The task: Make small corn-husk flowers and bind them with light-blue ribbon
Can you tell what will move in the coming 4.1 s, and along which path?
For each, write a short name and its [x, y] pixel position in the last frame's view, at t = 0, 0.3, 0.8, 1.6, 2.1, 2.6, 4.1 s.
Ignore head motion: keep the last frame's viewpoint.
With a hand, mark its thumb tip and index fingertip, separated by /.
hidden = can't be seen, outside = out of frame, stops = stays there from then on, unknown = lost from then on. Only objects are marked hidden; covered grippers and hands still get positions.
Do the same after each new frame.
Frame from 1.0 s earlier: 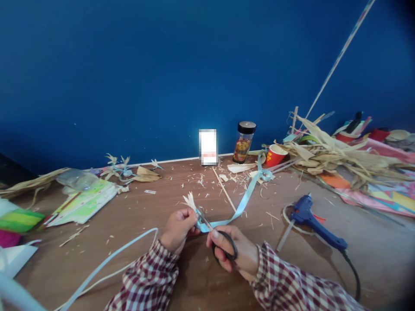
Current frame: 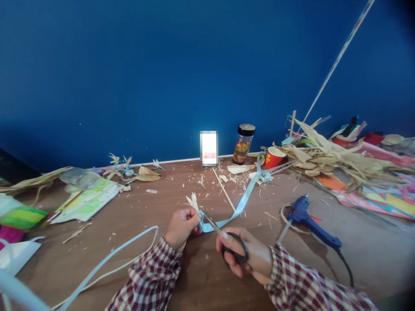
black-handled scissors: [224, 237] [214, 235] [218, 235] [234, 232] [231, 240] [229, 239] [229, 219]
long light-blue ribbon: [244, 200] [243, 200] [244, 200] [244, 200] [244, 200] [245, 200] [246, 191]
left hand: [205, 215]/[197, 221] [206, 216]/[198, 224] [212, 220]/[205, 227] [206, 213]/[204, 217] [205, 213]/[205, 213] [210, 215]/[208, 213] [199, 209]/[198, 205]
right hand: [220, 230]/[219, 249] [213, 229]/[212, 246] [215, 231]/[213, 246] [230, 236]/[226, 240] [231, 244]/[226, 252] [227, 242]/[224, 249] [230, 228]/[232, 211]

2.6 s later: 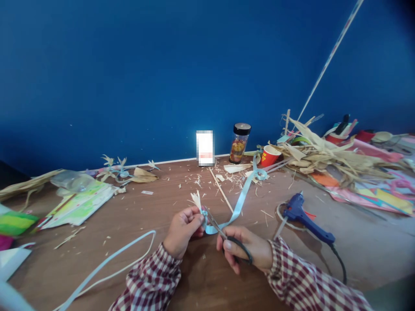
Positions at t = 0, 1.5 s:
black-handled scissors: [226, 238] [226, 218]
long light-blue ribbon: [241, 199] [243, 190]
left hand: [206, 215]/[205, 213] [196, 209]/[195, 205]
right hand: [223, 242]/[221, 249] [227, 227]/[229, 210]

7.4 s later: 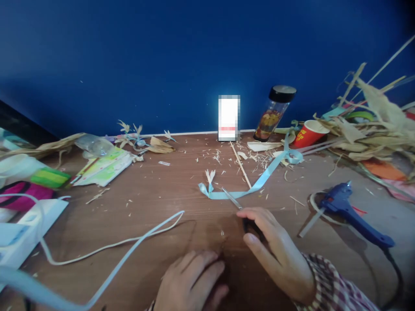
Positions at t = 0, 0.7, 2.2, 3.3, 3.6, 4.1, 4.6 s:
small corn-husk flower: [210, 181] [210, 179] [217, 175] [207, 172] [207, 172] [207, 173] [203, 171]
long light-blue ribbon: [263, 180] [263, 180] [269, 175] stops
left hand: [219, 290]/[225, 270] [210, 190]/[208, 187] [215, 183]/[214, 174] [213, 181]/[212, 181] [212, 181]/[213, 182] [212, 181]/[211, 182] [210, 178]/[208, 180]
right hand: [247, 235]/[240, 216] [245, 214]/[240, 205] [217, 185]/[216, 188] [219, 185]/[216, 188] [216, 187]/[215, 200] [215, 194]/[214, 199] [215, 192]/[213, 199]

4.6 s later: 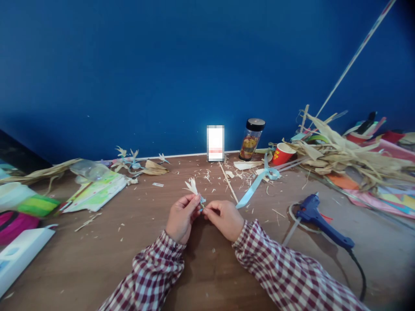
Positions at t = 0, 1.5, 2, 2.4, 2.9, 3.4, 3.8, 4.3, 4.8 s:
small corn-husk flower: [195, 190] [190, 188] [192, 188] [190, 188] [190, 186] [190, 186] [170, 182] [170, 183] [182, 186]
long light-blue ribbon: [250, 191] [253, 194] [253, 194] [253, 194] [253, 194] [253, 194] [253, 194] [253, 194] [263, 175]
blue hot glue gun: [315, 215] [315, 215] [315, 215] [315, 215] [314, 213] [367, 194] [274, 196] [233, 192] [243, 185]
left hand: [201, 197]/[200, 198] [197, 195]/[195, 195] [198, 196]/[196, 196] [197, 196]/[195, 195] [197, 195]/[195, 195] [196, 194]/[194, 194] [177, 187]/[175, 186] [177, 187]/[175, 187] [189, 193]/[186, 193]

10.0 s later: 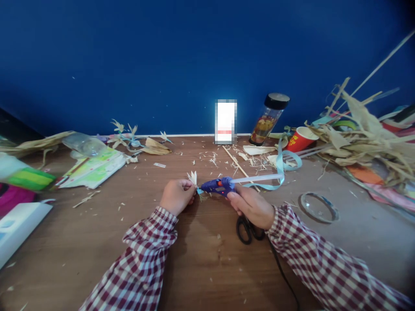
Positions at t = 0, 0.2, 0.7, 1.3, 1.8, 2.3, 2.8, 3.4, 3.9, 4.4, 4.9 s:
small corn-husk flower: [194, 181] [194, 181] [194, 182] [194, 181] [195, 178] [201, 175] [208, 180] [208, 180] [206, 179] [207, 180] [210, 179]
blue hot glue gun: [222, 187] [221, 188] [224, 189] [223, 190] [275, 188] [330, 202] [338, 204] stops
left hand: [198, 187]/[197, 192] [198, 187]/[197, 192] [198, 187]/[197, 192] [197, 187]/[197, 192] [199, 185]/[197, 186] [206, 184]/[202, 185] [212, 188]/[208, 189] [215, 188]/[211, 185] [213, 186]/[207, 185] [215, 188]/[210, 179] [218, 191]/[217, 185]
right hand: [229, 193]/[231, 202] [228, 193]/[230, 202] [232, 195]/[234, 206] [232, 194]/[232, 204] [286, 203]/[287, 189] [340, 216]/[341, 205] [263, 212]/[250, 200] [215, 200]/[215, 205] [228, 190]/[219, 194] [222, 198]/[217, 203] [221, 195]/[222, 203]

